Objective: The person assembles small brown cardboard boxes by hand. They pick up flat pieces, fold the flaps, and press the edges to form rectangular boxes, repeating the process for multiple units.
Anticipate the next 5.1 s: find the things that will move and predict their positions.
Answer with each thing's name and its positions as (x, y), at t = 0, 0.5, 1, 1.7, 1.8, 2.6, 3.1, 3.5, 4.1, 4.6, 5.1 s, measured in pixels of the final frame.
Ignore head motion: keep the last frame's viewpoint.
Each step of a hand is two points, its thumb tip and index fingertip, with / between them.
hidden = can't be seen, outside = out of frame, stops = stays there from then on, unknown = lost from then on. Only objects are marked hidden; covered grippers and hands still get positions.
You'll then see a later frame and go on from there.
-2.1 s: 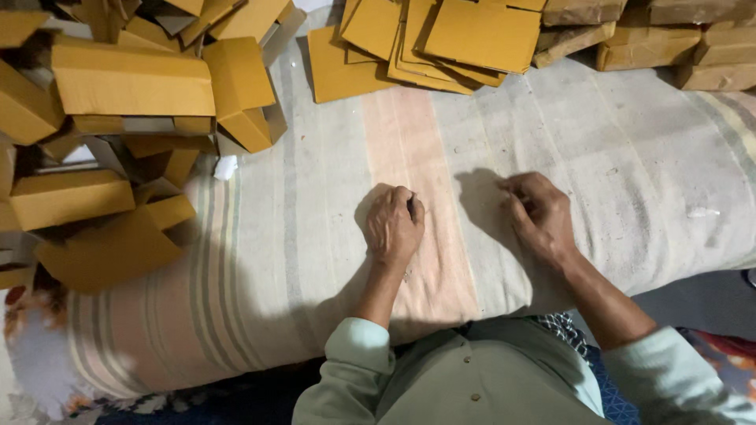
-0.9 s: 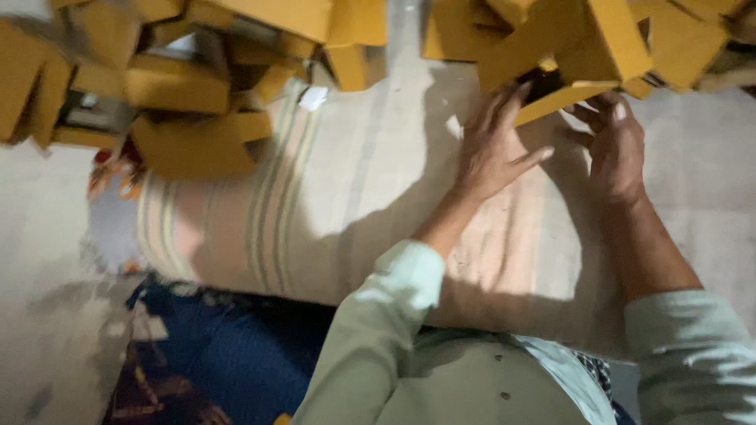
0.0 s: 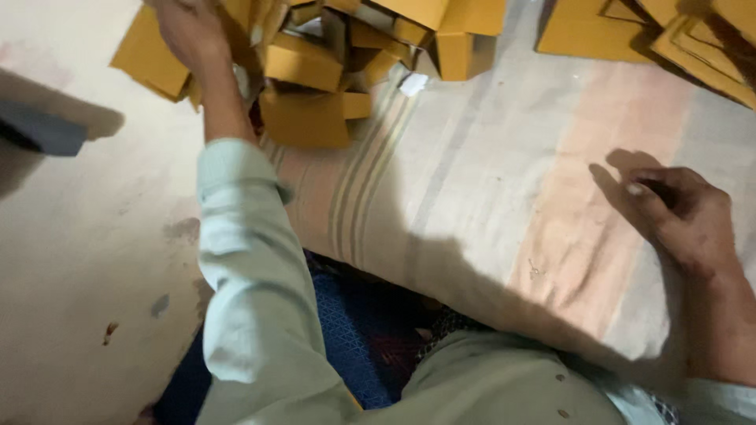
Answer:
small brown folding cardboard box: (738, 21) (738, 21) outside (626, 224) (598, 252) (731, 218) (754, 225) (719, 222) (714, 225) (720, 226) (705, 216)
left hand: outside (592, 145)/(600, 135) outside (480, 187)/(483, 199) (468, 184)/(462, 191) (553, 149)/(576, 132) (616, 209)/(605, 117) (674, 240)/(674, 200) (646, 200)/(661, 167) (595, 195)/(606, 162) (689, 165)/(685, 113)
right hand: (636, 191)/(640, 180) (736, 181)/(748, 162) (696, 209)/(705, 203) outside outside outside outside outside outside (623, 190)/(658, 144) outside

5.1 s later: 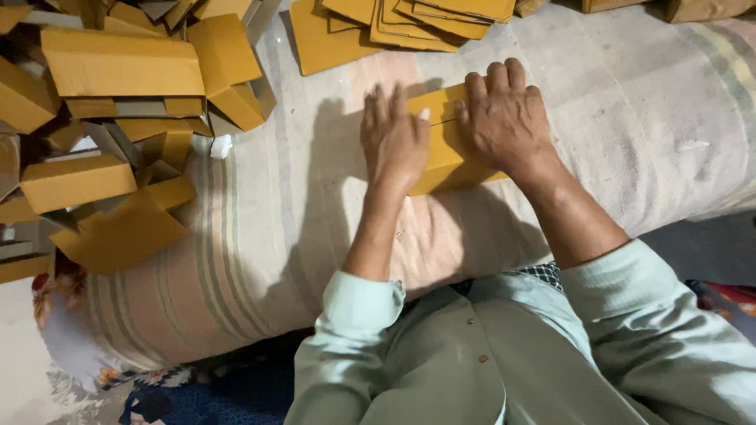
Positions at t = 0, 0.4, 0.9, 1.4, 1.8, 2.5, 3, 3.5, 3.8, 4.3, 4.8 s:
left hand: (424, 111)/(401, 80) (428, 101)/(416, 94) (483, 87)/(476, 81) (410, 107)/(401, 109) (489, 86)/(478, 88) (408, 108)/(403, 107) (440, 132)/(422, 96) (428, 195)/(406, 126) (446, 157)/(437, 108) (447, 137)/(424, 103) (425, 123)/(411, 91)
right hand: (460, 104)/(480, 82) (474, 95)/(493, 80) (504, 109)/(516, 85) (495, 88)/(514, 73) (499, 91)/(526, 77) (443, 96)/(454, 94) (432, 191)/(436, 93) (469, 179)/(477, 84) (455, 165)/(455, 101) (457, 157)/(461, 106) (425, 102)/(428, 89)

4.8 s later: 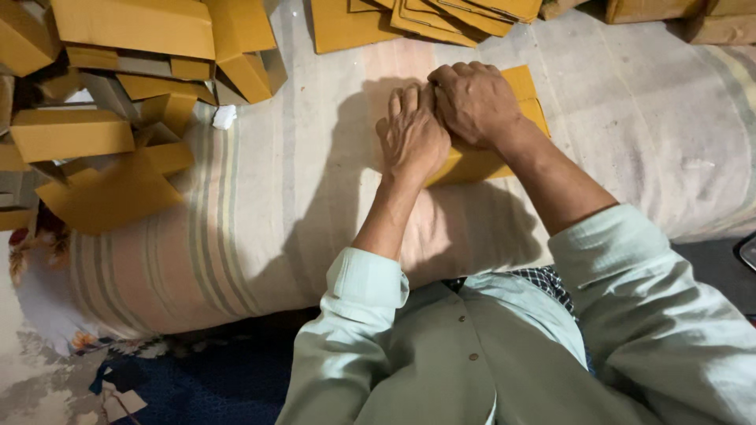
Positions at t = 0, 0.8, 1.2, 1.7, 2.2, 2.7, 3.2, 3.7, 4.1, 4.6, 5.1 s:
left hand: (438, 115)/(428, 81) (432, 85)/(421, 89) (445, 91)/(415, 79) (439, 105)/(421, 81) (447, 106)/(422, 88) (441, 108)/(423, 85) (444, 109)/(420, 90) (441, 108)/(420, 91) (437, 107)/(418, 92) (444, 110)/(414, 91) (408, 112)/(404, 115)
right hand: (442, 94)/(446, 81) (504, 75)/(525, 66) (496, 88)/(526, 52) (501, 95)/(528, 53) (484, 99)/(525, 65) (487, 94)/(527, 76) (473, 102)/(524, 79) (491, 97)/(526, 79) (486, 96)/(520, 87) (480, 98)/(517, 83) (485, 103)/(519, 86)

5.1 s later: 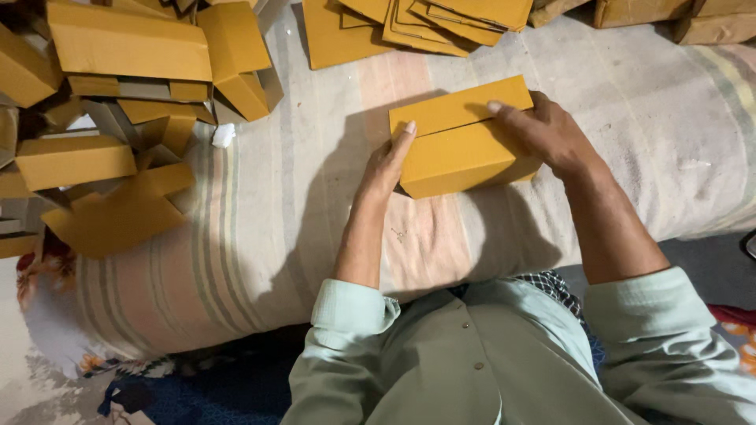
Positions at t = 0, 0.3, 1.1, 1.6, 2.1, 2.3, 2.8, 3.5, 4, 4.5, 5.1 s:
small brown folding cardboard box: (465, 137) (449, 81) (453, 144) (456, 145) (456, 151) (455, 154) (470, 154) (459, 159) (458, 153) stops
left hand: (412, 124)/(407, 126) (420, 138)/(387, 85) (406, 173)/(413, 146) (411, 161)/(383, 114) (377, 177)/(371, 136) (348, 179)/(345, 141) (451, 151)/(439, 120) (441, 133)/(422, 109) (437, 133)/(427, 118) (415, 122)/(407, 124) (419, 120)/(409, 124)
right hand: (492, 111)/(525, 92) (533, 96)/(527, 48) (495, 161)/(492, 138) (517, 141)/(532, 85) (390, 171)/(402, 127) (364, 170)/(369, 130) (488, 128)/(512, 93) (453, 131)/(470, 99) (448, 127)/(465, 107) (464, 121)/(473, 115) (473, 111)/(490, 110)

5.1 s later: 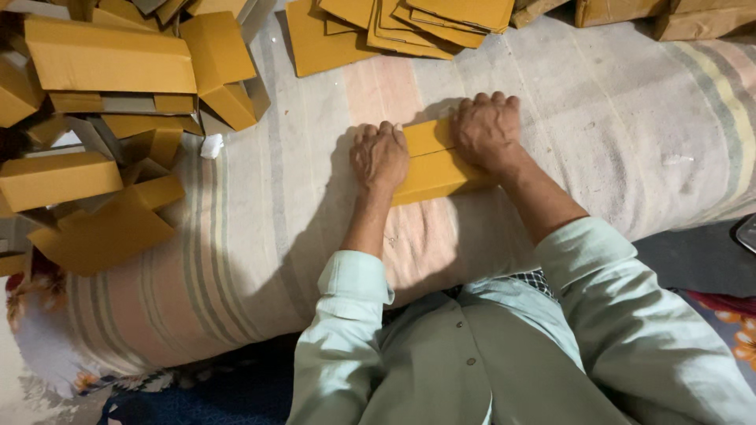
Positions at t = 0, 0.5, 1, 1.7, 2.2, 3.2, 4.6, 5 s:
left hand: (400, 125)/(391, 129) (426, 165)/(418, 126) (427, 208)/(405, 136) (412, 204)/(395, 145) (425, 196)/(417, 143) (412, 124)/(411, 113) (418, 198)/(393, 151) (413, 156)/(398, 128)
right hand: (451, 115)/(469, 113) (429, 161)/(437, 115) (441, 189)/(437, 124) (464, 186)/(462, 132) (446, 181)/(441, 138) (418, 128)/(426, 120) (488, 165)/(478, 123) (430, 162)/(433, 129)

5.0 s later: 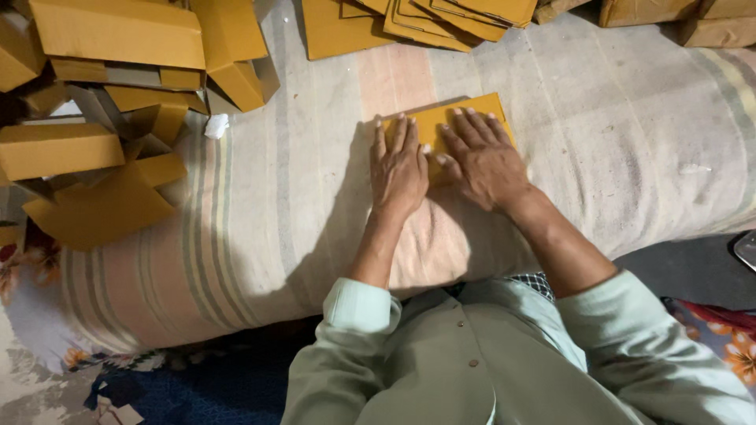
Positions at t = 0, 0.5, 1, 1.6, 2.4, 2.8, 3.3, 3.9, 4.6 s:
left hand: (424, 148)/(410, 119) (416, 130)/(402, 118) (400, 122)/(391, 123) (399, 122)/(389, 122) (404, 123)/(393, 124) (436, 118)/(416, 116) (458, 105)/(449, 107) (408, 117)/(397, 120) (430, 115)/(419, 114)
right hand: (441, 156)/(447, 122) (442, 130)/(457, 96) (431, 117)/(444, 120) (410, 125)/(424, 119) (445, 118)/(461, 99) (453, 118)/(480, 99) (477, 131)/(488, 106) (482, 123)/(487, 100) (470, 118)/(477, 102)

